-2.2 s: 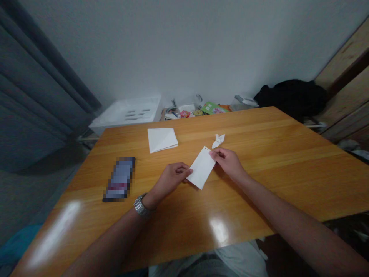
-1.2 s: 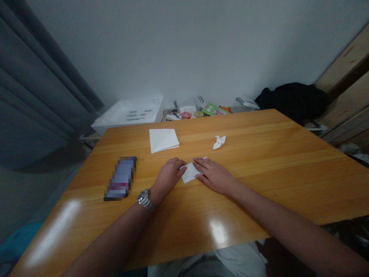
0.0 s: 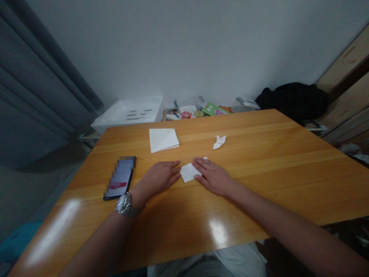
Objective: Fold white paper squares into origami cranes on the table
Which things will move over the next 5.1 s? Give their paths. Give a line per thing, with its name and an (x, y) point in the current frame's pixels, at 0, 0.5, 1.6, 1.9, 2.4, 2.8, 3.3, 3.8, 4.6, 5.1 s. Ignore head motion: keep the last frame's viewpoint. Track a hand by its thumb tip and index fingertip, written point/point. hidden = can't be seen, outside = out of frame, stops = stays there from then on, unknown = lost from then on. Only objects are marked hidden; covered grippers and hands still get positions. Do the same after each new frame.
small white folded notebook paper: (192, 171) (192, 170) (187, 169) (188, 170) (188, 168) (188, 167) (188, 167) (187, 165) (191, 168) (191, 167)
left hand: (180, 175)/(183, 171) (185, 175)/(187, 168) (186, 176)/(187, 162) (188, 176)/(188, 162) (189, 185)/(190, 179) (189, 182)/(189, 180) (189, 182)/(190, 179) (188, 180)/(190, 179) (190, 174)/(191, 172) (188, 171)/(187, 164)
right hand: (196, 177)/(193, 163) (196, 177)/(192, 163) (198, 180)/(192, 172) (200, 181)/(194, 176) (200, 181)/(195, 176) (199, 182)/(195, 179) (197, 184)/(196, 183) (198, 177)/(195, 178) (198, 174)/(198, 175) (198, 169)/(200, 173)

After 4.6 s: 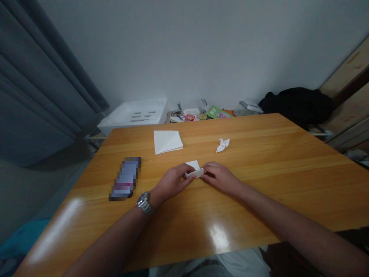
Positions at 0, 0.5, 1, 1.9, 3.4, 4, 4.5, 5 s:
small white folded notebook paper: (195, 170) (195, 169) (193, 169) (194, 171) (201, 175) (199, 175) (202, 176) (198, 174)
left hand: (194, 176)/(195, 173) (193, 173)/(191, 166) (192, 171)/(190, 162) (191, 173)/(190, 165) (197, 170)/(195, 170) (196, 168)/(193, 170) (197, 170)/(194, 171) (195, 167)/(192, 170)
right hand: (202, 176)/(202, 177) (202, 172)/(204, 175) (202, 169)/(205, 170) (201, 172)/(200, 164) (203, 166)/(203, 168) (202, 167)/(201, 169) (203, 167)/(203, 171) (204, 169)/(204, 165)

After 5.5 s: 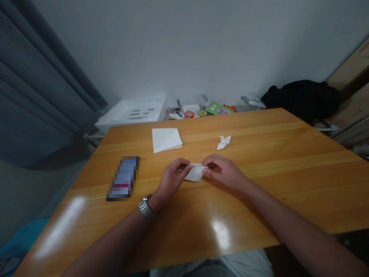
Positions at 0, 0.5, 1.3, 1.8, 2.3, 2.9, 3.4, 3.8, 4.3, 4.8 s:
left hand: (192, 166)/(190, 168) (192, 166)/(190, 168) (193, 166)/(190, 169) (192, 165)/(188, 168) (193, 165)/(189, 169) (194, 167)/(189, 171) (191, 164)/(187, 167) (190, 164)/(187, 167) (188, 162)/(184, 164) (188, 161)/(183, 165)
right hand: (205, 170)/(204, 169) (204, 170)/(203, 160) (208, 166)/(203, 168) (207, 163)/(204, 168) (207, 163)/(204, 168) (207, 161)/(204, 166) (205, 165)/(202, 170) (204, 165)/(203, 171) (203, 168)/(201, 175) (202, 172)/(201, 177)

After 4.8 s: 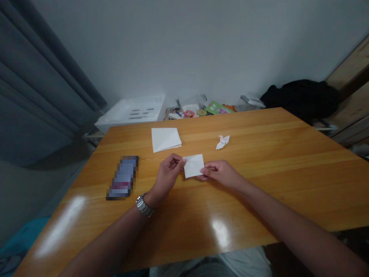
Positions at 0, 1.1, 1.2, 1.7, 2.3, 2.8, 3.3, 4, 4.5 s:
small white folded notebook paper: (194, 166) (197, 180) (196, 185) (199, 186) (195, 179) (196, 177) (200, 175) (199, 173) (199, 172)
left hand: (187, 161)/(182, 164) (194, 168)/(193, 167) (197, 172)/(196, 172) (198, 172)/(196, 174) (192, 165)/(190, 168) (191, 167)/(190, 169) (193, 177)/(195, 168) (194, 177)/(193, 167) (196, 182)/(196, 170)
right hand: (201, 171)/(200, 176) (201, 176)/(206, 184) (200, 180)/(206, 187) (199, 174)/(199, 181) (201, 171)/(201, 176) (204, 168)/(204, 173) (205, 166)/(204, 169) (203, 176)/(197, 170) (203, 175)/(197, 169)

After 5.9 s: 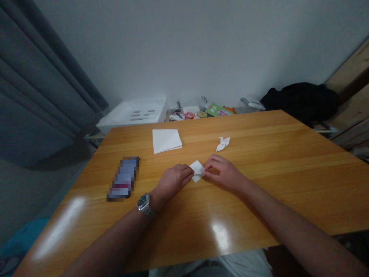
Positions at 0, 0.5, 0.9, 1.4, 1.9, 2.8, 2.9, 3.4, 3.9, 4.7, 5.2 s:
small white folded notebook paper: (197, 171) (195, 169) (190, 165) (191, 166) (192, 164) (192, 167) (191, 167) (193, 167) (197, 169) stops
left hand: (193, 176)/(193, 176) (189, 168)/(189, 169) (179, 162)/(178, 163) (184, 170)/(191, 165) (193, 180)/(195, 167) (195, 178)/(196, 171) (195, 178)/(196, 170) (196, 180)/(197, 176) (200, 187)/(202, 180) stops
right hand: (204, 173)/(205, 173) (202, 180)/(197, 175) (203, 179)/(198, 176) (203, 180)/(198, 177) (210, 172)/(205, 168) (204, 177)/(200, 176) (203, 177)/(200, 176) (207, 169)/(205, 170) (208, 166)/(207, 167) (206, 165)/(206, 166) (205, 165)/(206, 165)

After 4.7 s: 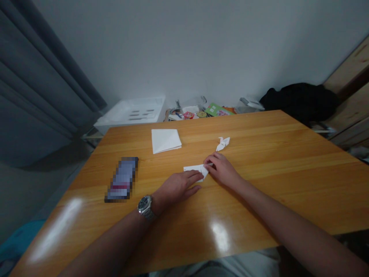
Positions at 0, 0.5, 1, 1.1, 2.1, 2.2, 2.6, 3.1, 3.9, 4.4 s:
small white folded notebook paper: (197, 170) (196, 170) (197, 170) (197, 170) (197, 169) (196, 168) (194, 164) (194, 164) (195, 164) (192, 164)
left hand: (200, 188)/(205, 179) (200, 189)/(204, 179) (200, 188)/(204, 179) (199, 186)/(204, 179) (198, 188)/(205, 180) (198, 187)/(204, 179) (195, 185)/(200, 174) (196, 186)/(200, 174) (196, 185)/(200, 174) (196, 184)/(199, 171)
right hand: (205, 165)/(206, 166) (205, 165)/(205, 166) (205, 165)/(206, 165) (205, 165)/(206, 165) (205, 165)/(205, 164) (206, 164)/(204, 161) (207, 174)/(200, 168) (208, 174)/(201, 169) (215, 161)/(209, 155) (211, 171)/(205, 165)

